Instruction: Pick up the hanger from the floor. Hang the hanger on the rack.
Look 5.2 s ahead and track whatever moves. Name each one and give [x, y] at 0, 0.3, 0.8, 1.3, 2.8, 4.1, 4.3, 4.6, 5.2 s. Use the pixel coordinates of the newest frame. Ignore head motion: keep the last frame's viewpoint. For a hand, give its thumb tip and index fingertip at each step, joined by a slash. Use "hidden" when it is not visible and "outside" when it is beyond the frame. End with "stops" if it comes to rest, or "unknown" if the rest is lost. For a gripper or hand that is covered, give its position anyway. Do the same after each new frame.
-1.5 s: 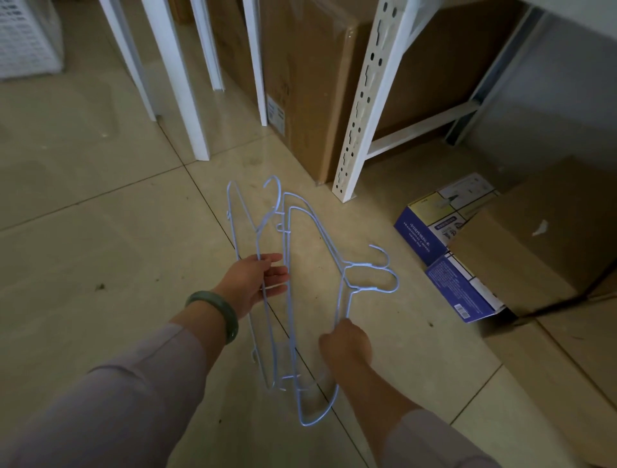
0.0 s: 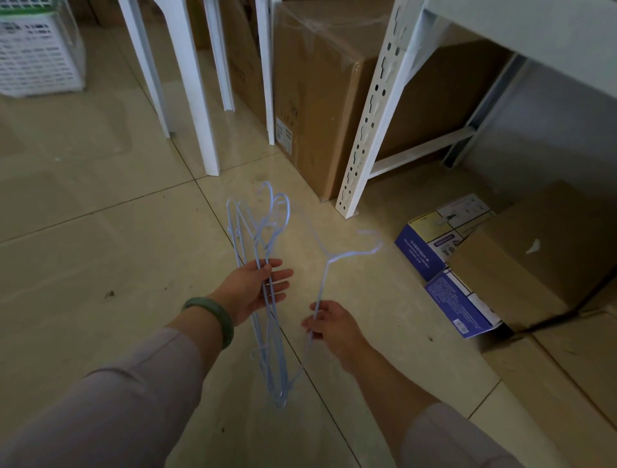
bunch of light blue hangers: [258, 290] [270, 270] [281, 145] hidden hidden hidden hidden hidden hidden
light blue hanger: [308, 294] [293, 276] [325, 83] hidden hidden hidden hidden hidden hidden
left hand: [269, 266]/[284, 267] [283, 256]/[295, 252] [301, 109]/[311, 115] unknown
right hand: [308, 324]/[309, 310] [294, 307]/[287, 291] [335, 110]/[327, 75] unknown

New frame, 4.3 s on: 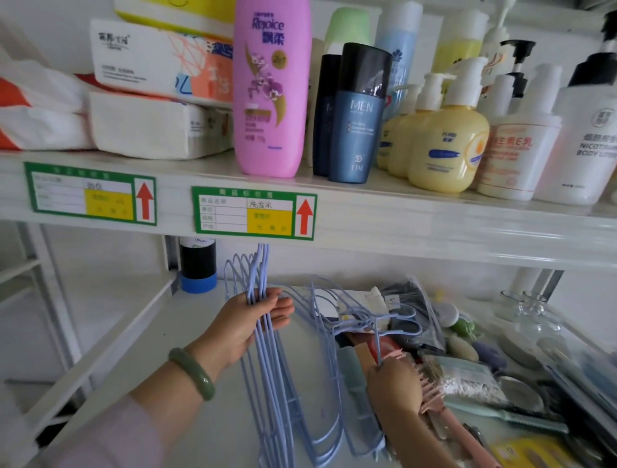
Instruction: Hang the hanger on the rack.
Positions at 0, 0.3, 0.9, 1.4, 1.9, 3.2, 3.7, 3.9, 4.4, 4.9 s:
bunch of light blue hangers: [266, 355] [260, 354] [257, 361] [242, 356] [239, 357] [223, 366] [223, 364] [217, 366] [234, 369] [234, 368]
light blue hanger: [355, 362] [350, 362] [276, 367] hidden hidden hidden hidden hidden hidden hidden
light blue hanger: hidden hidden [344, 370] [342, 367] [263, 362] hidden hidden hidden hidden hidden
light blue hanger: hidden hidden hidden hidden hidden [295, 362] [302, 365] [294, 359] [254, 366] hidden
left hand: [277, 296]/[284, 293] [268, 294]/[276, 292] [258, 295]/[264, 293] [248, 297]/[254, 294] [245, 295]/[255, 289] [235, 316]/[239, 312] [224, 309]/[228, 310] [229, 312]/[231, 312] [246, 316]/[253, 312] [246, 318]/[245, 314]
right hand: [380, 364]/[383, 373] [383, 342]/[378, 347] [286, 367]/[280, 365] [369, 355]/[364, 369] [265, 344]/[258, 351] [262, 360]/[255, 366] [334, 369]/[334, 376] [315, 348]/[314, 346] [270, 362]/[261, 357] [326, 380]/[327, 379]

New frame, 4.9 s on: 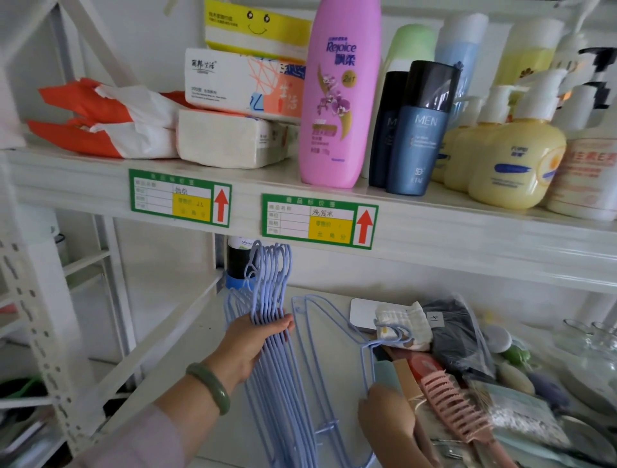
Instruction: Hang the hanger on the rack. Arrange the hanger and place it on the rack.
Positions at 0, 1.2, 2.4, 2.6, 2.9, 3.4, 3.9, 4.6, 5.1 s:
bunch of light blue hangers: [277, 367] [279, 368] [290, 365] [299, 366] [302, 370] [307, 370] [307, 366] stops
left hand: [290, 320]/[289, 316] [293, 316]/[291, 313] [311, 327]/[308, 319] [323, 332]/[318, 327] [329, 343]/[323, 339] [329, 335]/[336, 335] [332, 340]/[336, 333] [325, 319]/[331, 314] [328, 295]/[336, 306]
right hand: [364, 392]/[364, 390] [352, 386]/[353, 377] [311, 321]/[320, 306] [282, 281]/[283, 274] [279, 297]/[274, 283] [285, 286]/[277, 278] [292, 283]/[287, 270] [288, 401]/[279, 395] [287, 365]/[281, 363]

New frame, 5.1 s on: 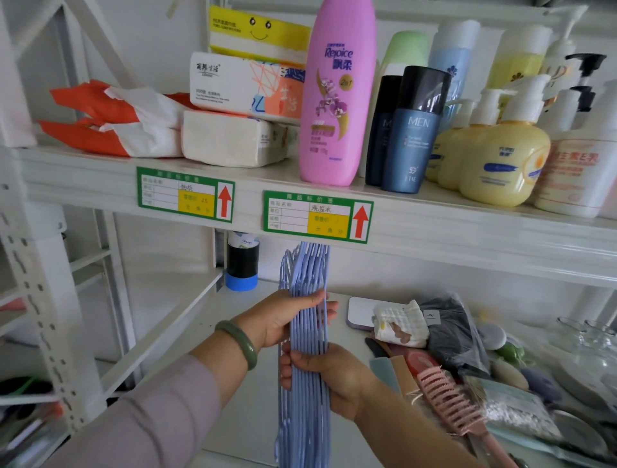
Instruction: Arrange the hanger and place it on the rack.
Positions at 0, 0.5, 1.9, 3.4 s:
bunch of light blue hangers: [307, 355] [312, 355] [296, 345] [289, 364]
left hand: [326, 291]/[334, 302] [308, 342]/[312, 351] [263, 342]/[259, 341] [267, 350]/[271, 362]
right hand: [286, 358]/[280, 356] [295, 343]/[291, 341] [311, 368]/[310, 368] [289, 359]/[314, 360]

